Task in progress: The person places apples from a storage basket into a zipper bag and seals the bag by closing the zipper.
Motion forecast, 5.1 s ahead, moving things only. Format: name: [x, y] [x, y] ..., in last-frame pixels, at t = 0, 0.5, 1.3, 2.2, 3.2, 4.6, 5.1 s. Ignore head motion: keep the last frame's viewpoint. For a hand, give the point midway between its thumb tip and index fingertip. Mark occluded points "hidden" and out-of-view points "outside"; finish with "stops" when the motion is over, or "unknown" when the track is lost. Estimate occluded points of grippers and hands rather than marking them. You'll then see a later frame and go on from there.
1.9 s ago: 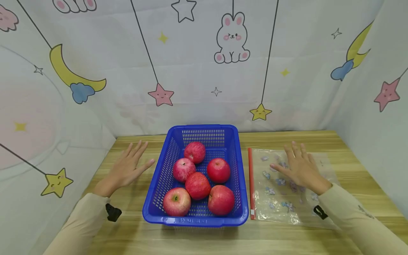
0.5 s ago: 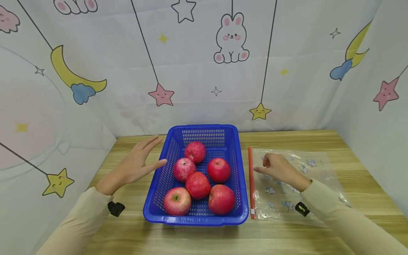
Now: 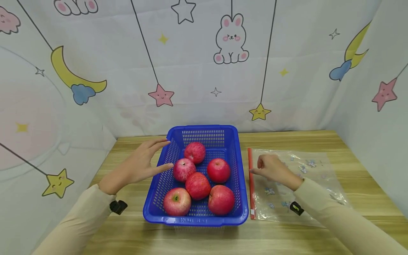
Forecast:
left hand: [169, 153] [180, 159] [203, 174] [215, 185] [220, 193] [222, 199] [222, 199]

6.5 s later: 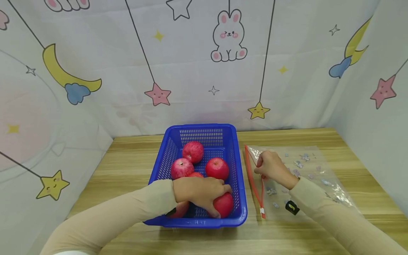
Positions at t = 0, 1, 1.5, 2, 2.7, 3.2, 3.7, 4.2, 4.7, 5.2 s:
red apple: [221, 203] [217, 190] [217, 179] [221, 169] [235, 156] [242, 153] [249, 150] [254, 150] stops
left hand: [221, 204] [218, 189] [218, 178] [222, 169] [235, 155] [242, 152] [248, 149] [253, 148] stops
right hand: [253, 168] [256, 167] [256, 166] [257, 164] [259, 162] [260, 162] [260, 161] [259, 159] [259, 158] [259, 156]

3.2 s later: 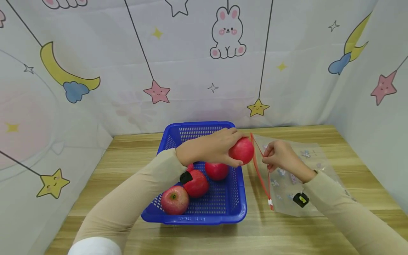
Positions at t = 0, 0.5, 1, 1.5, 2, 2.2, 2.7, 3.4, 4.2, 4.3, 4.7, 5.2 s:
clear zipper bag with red seal: [298, 176] [298, 176] [297, 176] [294, 175] [291, 174] [291, 174] [289, 172] [287, 172] [286, 173] [283, 175] stops
red apple: [241, 150] [248, 148] [253, 147] [253, 148] [252, 149] [252, 149] [254, 150] [254, 150] [257, 155] [256, 169] stops
left hand: [241, 149] [247, 146] [253, 145] [253, 146] [251, 148] [251, 148] [252, 150] [253, 150] [254, 152] [253, 151] [250, 150] [239, 147]
right hand: [260, 159] [259, 159] [258, 157] [259, 155] [259, 153] [260, 152] [261, 150] [263, 147] [266, 145] stops

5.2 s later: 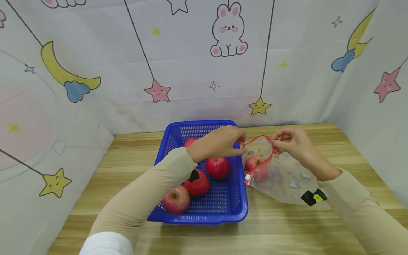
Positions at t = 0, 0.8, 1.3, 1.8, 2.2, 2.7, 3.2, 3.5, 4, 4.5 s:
clear zipper bag with red seal: [283, 174] [284, 171] [284, 170] [283, 166] [283, 162] [279, 154] stops
red apple: [257, 169] [261, 168] [263, 166] [265, 166] [273, 167] [288, 165] stops
left hand: [241, 146] [225, 151] [221, 155] [219, 158] [219, 160] [218, 161] [217, 165] stops
right hand: [267, 142] [271, 137] [273, 133] [275, 130] [279, 126] [287, 120] stops

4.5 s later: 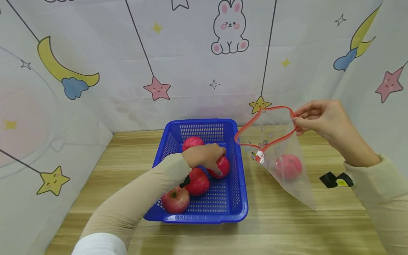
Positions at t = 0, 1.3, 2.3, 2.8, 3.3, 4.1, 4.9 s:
red apple: [219, 166] [219, 166] [218, 164] [217, 163] [217, 162] [217, 161] [213, 157]
left hand: [220, 164] [220, 165] [219, 162] [218, 161] [218, 160] [218, 158] [214, 154]

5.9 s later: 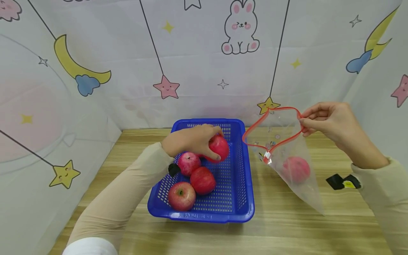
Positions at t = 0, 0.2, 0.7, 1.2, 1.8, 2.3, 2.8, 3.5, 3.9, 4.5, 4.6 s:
red apple: [217, 149] [217, 146] [216, 141] [218, 134] [220, 131] [222, 129] [224, 126] [230, 123] [235, 122] [246, 121] [248, 121]
left hand: [218, 147] [217, 145] [216, 139] [218, 133] [220, 130] [221, 126] [224, 124] [230, 121] [235, 120] [246, 119] [248, 119]

